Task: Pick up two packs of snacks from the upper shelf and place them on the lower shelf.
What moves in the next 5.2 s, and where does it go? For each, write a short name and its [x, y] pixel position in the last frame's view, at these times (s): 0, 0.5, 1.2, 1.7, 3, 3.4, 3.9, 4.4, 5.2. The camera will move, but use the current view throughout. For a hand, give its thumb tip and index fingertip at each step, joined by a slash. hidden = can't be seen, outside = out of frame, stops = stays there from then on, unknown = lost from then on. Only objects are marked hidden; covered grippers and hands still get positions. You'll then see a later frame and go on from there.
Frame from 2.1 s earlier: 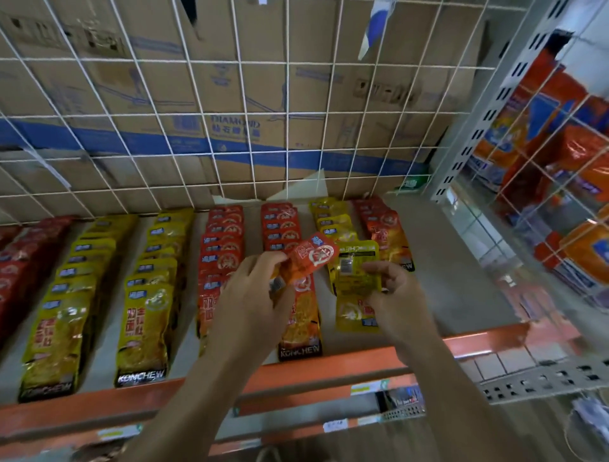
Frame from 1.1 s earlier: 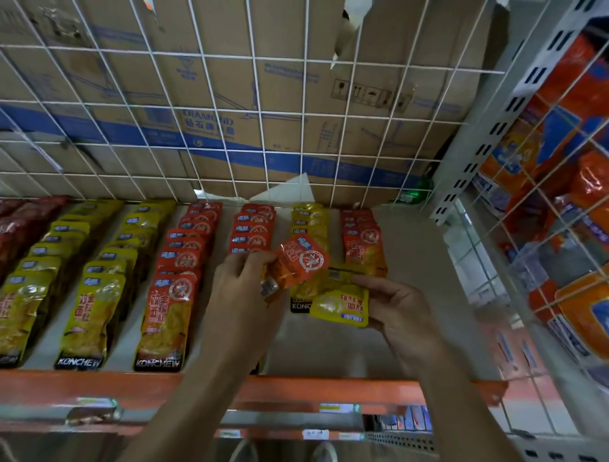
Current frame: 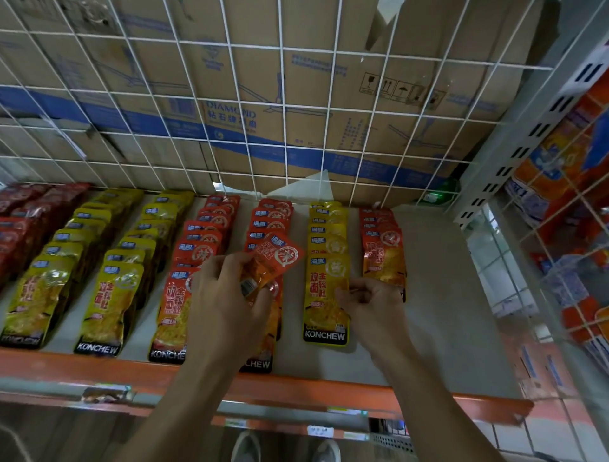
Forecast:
red snack pack: [270, 262] [271, 258] [379, 272] [396, 264] [387, 273] [380, 275] stops
yellow snack pack: [326, 298] [325, 287] [325, 281] stops
left hand: [265, 285]/[246, 252] [268, 280]/[248, 246] [365, 286]/[357, 257] [389, 263]/[385, 267] [363, 269]/[360, 275] [325, 246]/[318, 222] [77, 339]/[85, 292] outside outside
right hand: [334, 288]/[339, 289] [335, 275]/[340, 272] [372, 288]/[366, 280] [411, 266]/[405, 267] [402, 255]/[397, 243] [381, 246]/[379, 224] [153, 298]/[166, 249] outside outside

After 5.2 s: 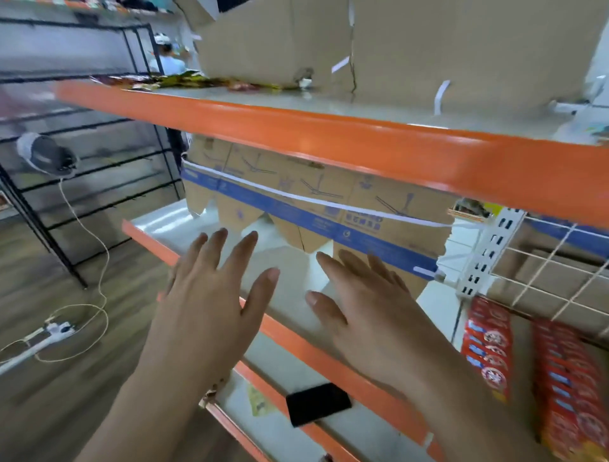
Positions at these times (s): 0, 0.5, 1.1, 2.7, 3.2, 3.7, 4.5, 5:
yellow snack pack: hidden hidden hidden hidden hidden [241, 239] outside outside
red snack pack: hidden hidden hidden [165, 48] [144, 81] [102, 151] outside hidden
left hand: [273, 268]/[254, 229] [147, 102]/[156, 89] [184, 77]/[192, 71] unknown
right hand: [308, 285]/[314, 243] [159, 125]/[168, 136] [196, 87]/[187, 81] [211, 61]/[209, 64] unknown

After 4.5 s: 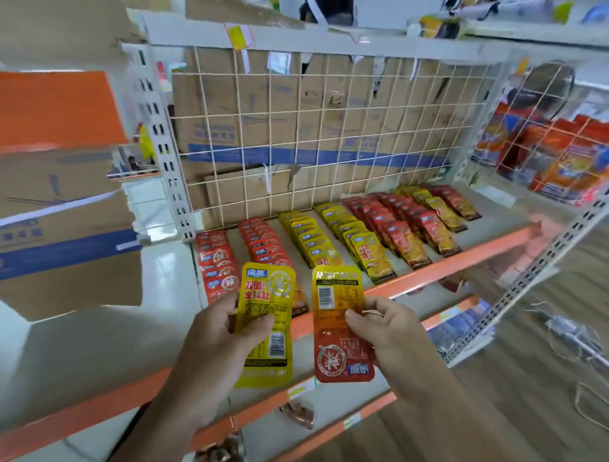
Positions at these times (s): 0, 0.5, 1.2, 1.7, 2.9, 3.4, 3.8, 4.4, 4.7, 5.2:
yellow snack pack: [265, 324] [369, 255] [406, 220] [459, 201] [476, 197] [474, 199] [473, 200] [468, 209] [465, 212] [460, 214]
red snack pack: [341, 324] [407, 264] [436, 219] [464, 201] [477, 206] [471, 207] [467, 203] stops
left hand: [279, 317]/[277, 301] [367, 256]/[370, 249] [395, 221]/[399, 223] [452, 196]/[452, 196] [452, 181]/[466, 198] [446, 185]/[465, 198] [455, 188]/[463, 201] [452, 210]/[457, 213] [451, 213]/[449, 219] [451, 217]/[443, 221]
right hand: [342, 314]/[339, 307] [406, 258]/[404, 252] [433, 212]/[432, 207] [461, 196]/[459, 191] [476, 204]/[474, 193] [469, 204]/[469, 195] [471, 196]/[472, 193] [462, 214]/[458, 211] [459, 214]/[456, 214] [456, 215]/[449, 213]

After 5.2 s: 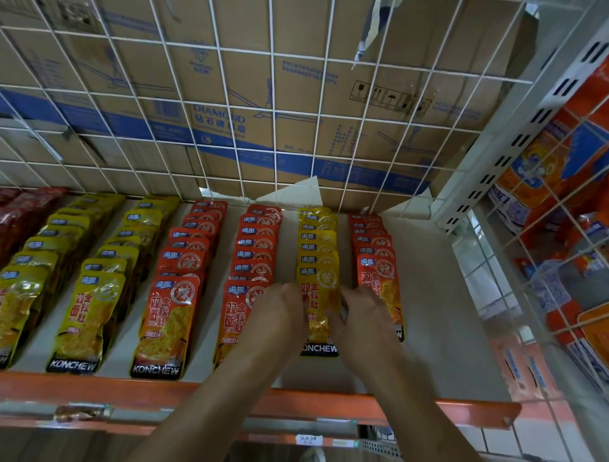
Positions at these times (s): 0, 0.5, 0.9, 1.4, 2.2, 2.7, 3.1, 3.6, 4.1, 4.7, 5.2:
left hand: [308, 304]/[300, 302] [215, 267]/[196, 241] outside outside unknown
right hand: [328, 303]/[329, 292] [265, 255]/[277, 219] outside/[44, 255] outside unknown

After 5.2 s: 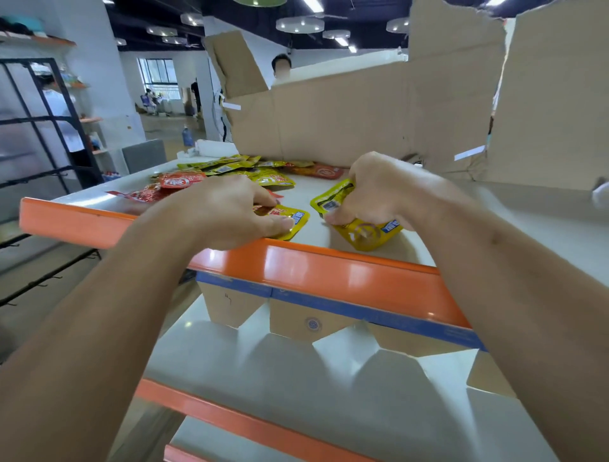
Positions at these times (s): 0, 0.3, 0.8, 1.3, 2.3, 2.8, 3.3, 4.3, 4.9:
yellow snack pack: [357, 219] [372, 214] [453, 192] outside outside outside outside outside outside
yellow snack pack: [285, 220] [311, 217] [364, 190] [533, 431] outside outside outside outside outside
left hand: [296, 216]/[281, 197] [327, 233]/[307, 199] [387, 158]/[372, 172] [561, 394]/[528, 376] outside outside outside outside outside
right hand: [316, 219]/[349, 210] [341, 224]/[376, 212] [434, 189]/[450, 175] outside outside outside outside outside outside

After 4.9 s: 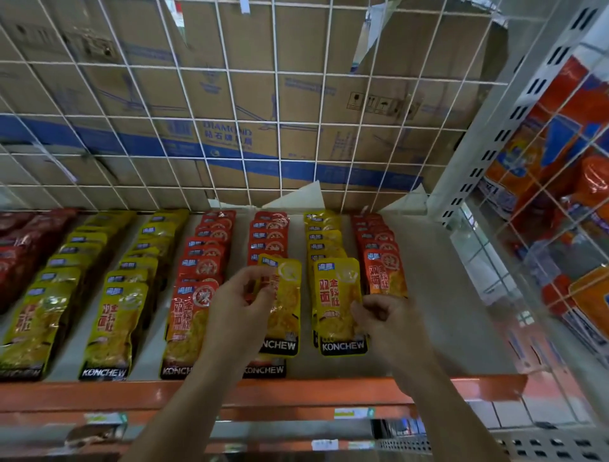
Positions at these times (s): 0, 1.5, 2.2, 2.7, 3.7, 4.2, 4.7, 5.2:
yellow snack pack: [339, 306] [329, 274] [329, 274] [329, 274] hidden hidden hidden hidden
yellow snack pack: [280, 305] [314, 323] [334, 328] [333, 323] hidden hidden hidden hidden
left hand: [272, 282]/[281, 269] [294, 309]/[309, 289] [329, 306]/[319, 276] [331, 310]/[325, 301] outside outside outside unknown
right hand: [347, 305]/[347, 314] [346, 312]/[342, 282] [343, 316]/[344, 290] [341, 310]/[342, 293] outside outside outside outside

